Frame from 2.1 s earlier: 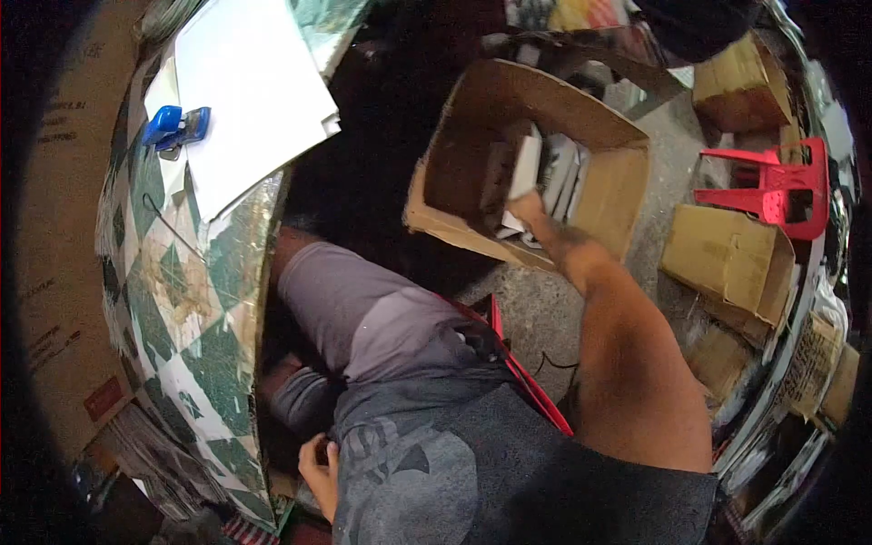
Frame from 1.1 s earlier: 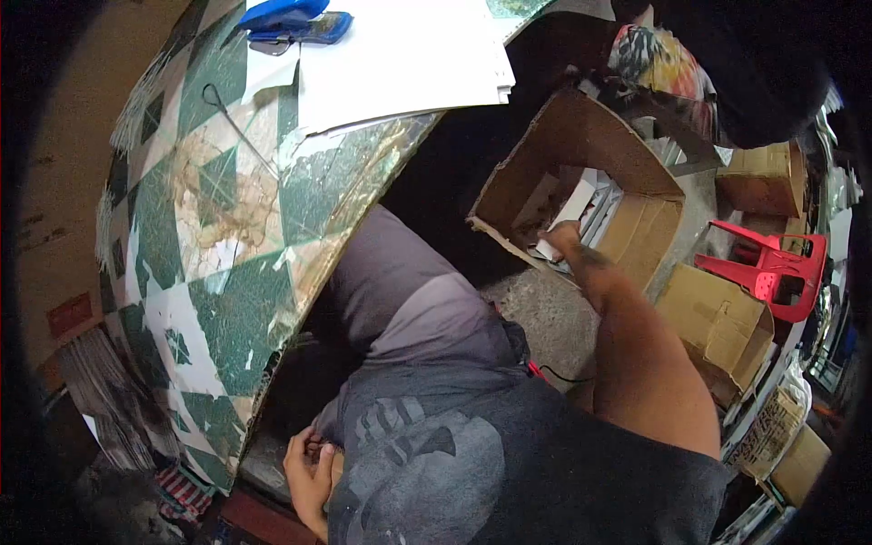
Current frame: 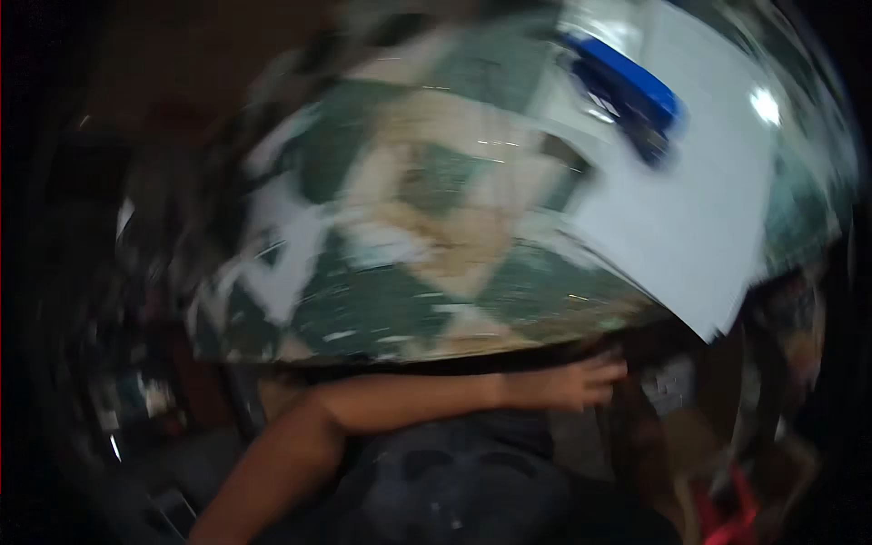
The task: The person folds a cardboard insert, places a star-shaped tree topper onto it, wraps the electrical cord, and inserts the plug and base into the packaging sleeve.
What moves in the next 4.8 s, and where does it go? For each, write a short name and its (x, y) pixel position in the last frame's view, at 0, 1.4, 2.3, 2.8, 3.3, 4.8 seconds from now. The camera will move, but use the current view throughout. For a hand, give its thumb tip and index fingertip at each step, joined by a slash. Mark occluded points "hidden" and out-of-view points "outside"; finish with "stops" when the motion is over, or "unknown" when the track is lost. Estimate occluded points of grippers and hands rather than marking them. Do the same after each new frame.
white cardboard insert with flaps: hidden (103, 302) (265, 285) (301, 262) (296, 256) (256, 264)
white cardboard insert with flaps: hidden (87, 308) (238, 275) (100, 222) (95, 219) (117, 225)
left hand: (589, 404)/(610, 389) (93, 365)/(91, 356) (325, 393)/(304, 336) unknown
right hand: (594, 379)/(609, 345) (201, 339)/(223, 289) (340, 341)/(364, 290) (375, 364)/(428, 303) (369, 378)/(425, 311) (278, 365)/(311, 333)

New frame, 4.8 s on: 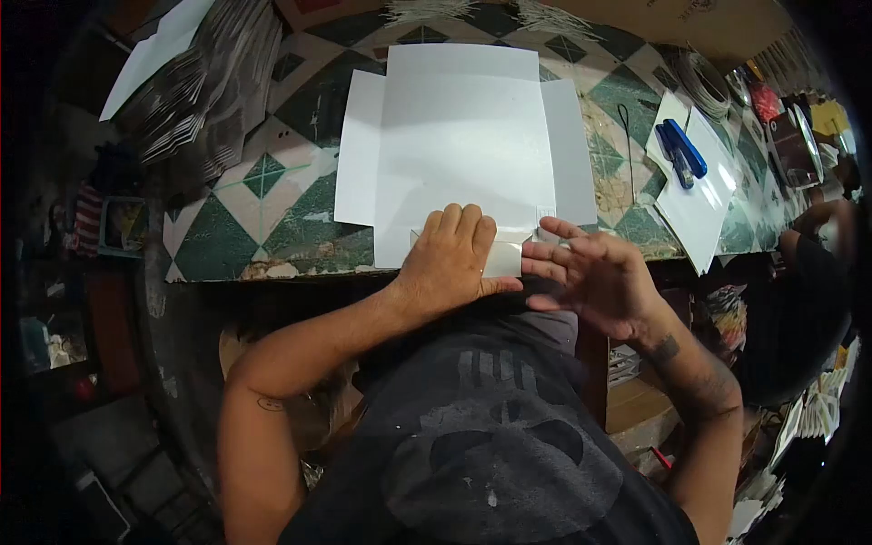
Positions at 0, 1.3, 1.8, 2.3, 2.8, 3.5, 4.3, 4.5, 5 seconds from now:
white cardboard insert with flaps: (463, 153) (407, 164) (461, 140) (459, 144) (451, 180) stops
gold star tree topper with green cord: hidden (288, 376) (288, 376) (280, 372) (266, 286) (316, 110) (440, 117) (444, 127) (451, 133)
left hand: (518, 275)/(481, 232) (453, 280)/(430, 264) (288, 331)/(285, 325) (234, 380)/(244, 382) (229, 358)/(230, 341) (289, 360)/(349, 336) (351, 218)/(348, 216) (364, 212)/(368, 206) (395, 259)/(374, 238)
right hand: (566, 231)/(539, 223) (498, 271)/(489, 225) (538, 204)/(529, 187) (544, 200)/(534, 180) (295, 368)/(292, 275) (404, 113)/(400, 156) (469, 127)/(463, 148) (478, 132)/(479, 160) (493, 201)/(518, 165)

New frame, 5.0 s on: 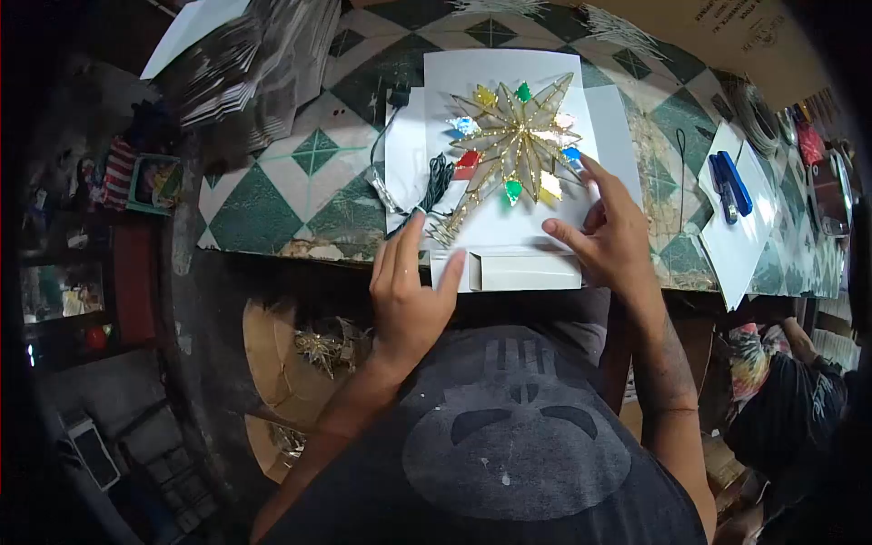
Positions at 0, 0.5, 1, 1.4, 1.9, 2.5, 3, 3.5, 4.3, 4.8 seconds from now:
white cardboard insert with flaps: (508, 174) (508, 174) (520, 205) (518, 212) (523, 207) (519, 220) (491, 228) (492, 223) (487, 230) (503, 208)
gold star tree topper with green cord: (518, 136) (528, 141) (543, 174) (544, 181) (539, 185) (535, 192) (524, 196) (522, 196) (520, 190) (517, 189)
metal awl with loop handle: (683, 174) (683, 174) (683, 174) (683, 174) (683, 174) (644, 250) (568, 355) (581, 338) (535, 385) (658, 130)
left hand: (449, 258)/(431, 234) (457, 221)/(428, 207) (449, 298)/(450, 283) (455, 288)/(450, 271) (455, 295)/(448, 279) (448, 288)/(451, 281) (459, 294)/(464, 285) (459, 292)/(462, 284) (450, 295)/(449, 290) (443, 290)/(441, 286)
right hand: (554, 213)/(582, 180) (546, 221)/(567, 187) (574, 251)/(589, 211) (568, 257)/(587, 214) (569, 262)/(587, 216) (681, 184)/(687, 171) (478, 324)/(475, 315) (469, 303)/(455, 281) (470, 324)/(471, 310) (688, 182)/(684, 175)

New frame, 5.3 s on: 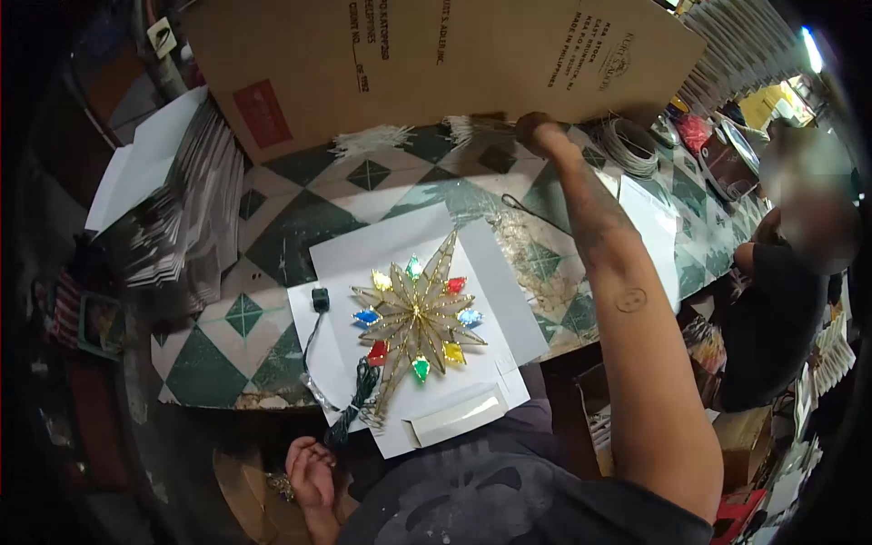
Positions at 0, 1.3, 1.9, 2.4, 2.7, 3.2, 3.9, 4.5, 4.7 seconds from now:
white cardboard insert with flaps: (411, 331) (411, 331) (411, 331) (406, 346) (409, 348) (412, 350) (401, 347) stops
white twist tie: (501, 127) (449, 375) (428, 457) (389, 416) (383, 408) (388, 413) (393, 412) hidden hidden
left hand: (303, 452)/(308, 438) (447, 397)/(444, 379) (422, 468)/(420, 462) (366, 430)/(370, 434) (376, 408)/(380, 401) (385, 415)/(387, 412) (381, 411)/(384, 404) (385, 420)/(387, 410) (383, 418)/(384, 408)
right hand: (522, 134)/(518, 132) (462, 394)/(451, 351) (448, 468)/(429, 444) (412, 430)/(394, 417) (408, 424)/(386, 409) (409, 425)/(391, 414) stops

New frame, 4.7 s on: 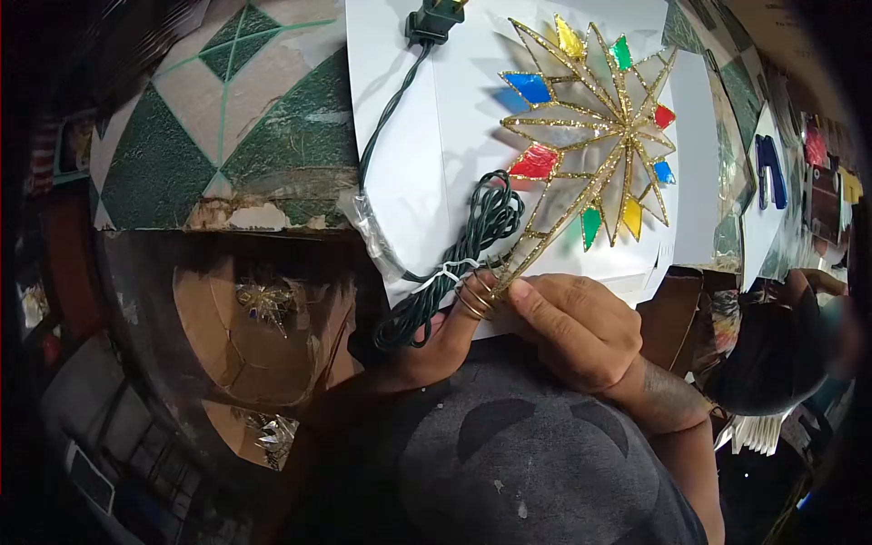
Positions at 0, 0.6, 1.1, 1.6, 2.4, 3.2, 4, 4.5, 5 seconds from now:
white cardboard insert with flaps: (529, 163) (527, 157) (525, 157) (523, 160) (525, 156) (528, 154) (525, 151) (565, 199) (574, 207)
gold star tree topper with green cord: (616, 139) (616, 141) (616, 140) (616, 139) (618, 140) (624, 142) (617, 141) (623, 175) (608, 181)
left hand: (482, 284)/(487, 264) (488, 283)/(495, 271) (488, 282)/(501, 272) (487, 282)/(502, 274) (491, 283)/(503, 270) (485, 283)/(497, 273) (483, 293)/(492, 278) (460, 279)/(457, 260) (451, 280)/(435, 267)
right hand: (524, 316)/(515, 286) (526, 321)/(520, 289) (528, 320)/(518, 289) (528, 318)/(520, 292) (527, 315)/(521, 292) (524, 312)/(511, 289) (517, 315)/(518, 290) (588, 247)/(560, 195) (580, 247)/(540, 206)

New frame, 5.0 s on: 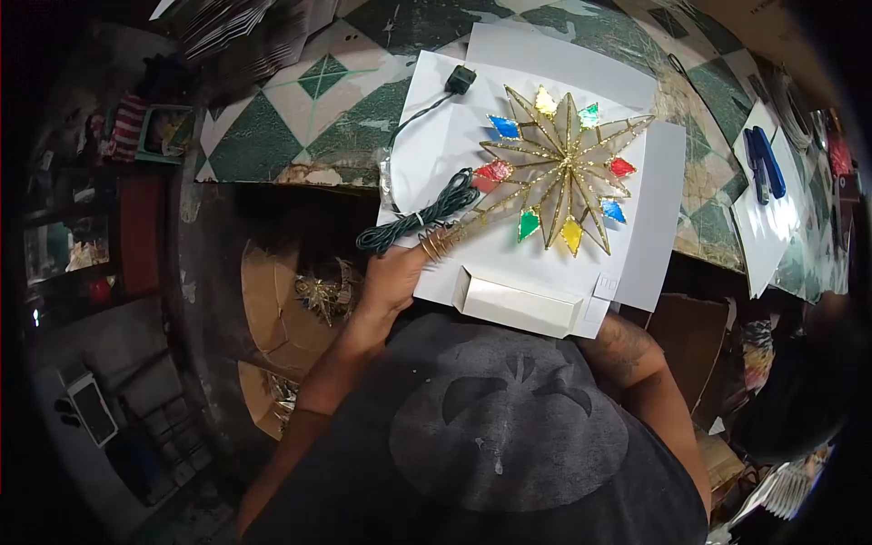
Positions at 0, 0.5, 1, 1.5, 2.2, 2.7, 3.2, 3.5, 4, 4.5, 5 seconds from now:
white cardboard insert with flaps: (531, 184) (533, 184) (535, 182) (533, 183) (534, 186) (517, 136) (521, 122) (489, 126) (510, 129) (510, 135) (496, 164)
gold star tree topper with green cord: (561, 165) (562, 167) (562, 170) (558, 174) (550, 176) (520, 116) (516, 101) (496, 97) (512, 104) (530, 119) (521, 138)
metal awl with loop handle: (692, 86) (692, 86) (692, 86) (692, 86) (692, 86) (692, 86) (692, 86) (692, 86) (678, 119) (654, 168) (610, 240)
left hand: (441, 235)/(438, 233) (448, 245)/(437, 241) (442, 234)/(436, 239) (443, 242)/(428, 234) (438, 239)/(414, 218) outside (398, 111)/(403, 109) (417, 264)/(436, 243) (456, 240)/(475, 218) (474, 244)/(486, 220) (486, 250)/(478, 227)
right hand: (550, 224)/(515, 191) (536, 237)/(494, 230) (581, 184)/(523, 164) (582, 208)/(536, 193) (584, 213)/(532, 198) (607, 250)/(548, 226) (625, 304)/(626, 281) (461, 200)/(442, 183) (536, 192)/(501, 142) (732, 88)/(726, 71) (542, 239)/(535, 227)

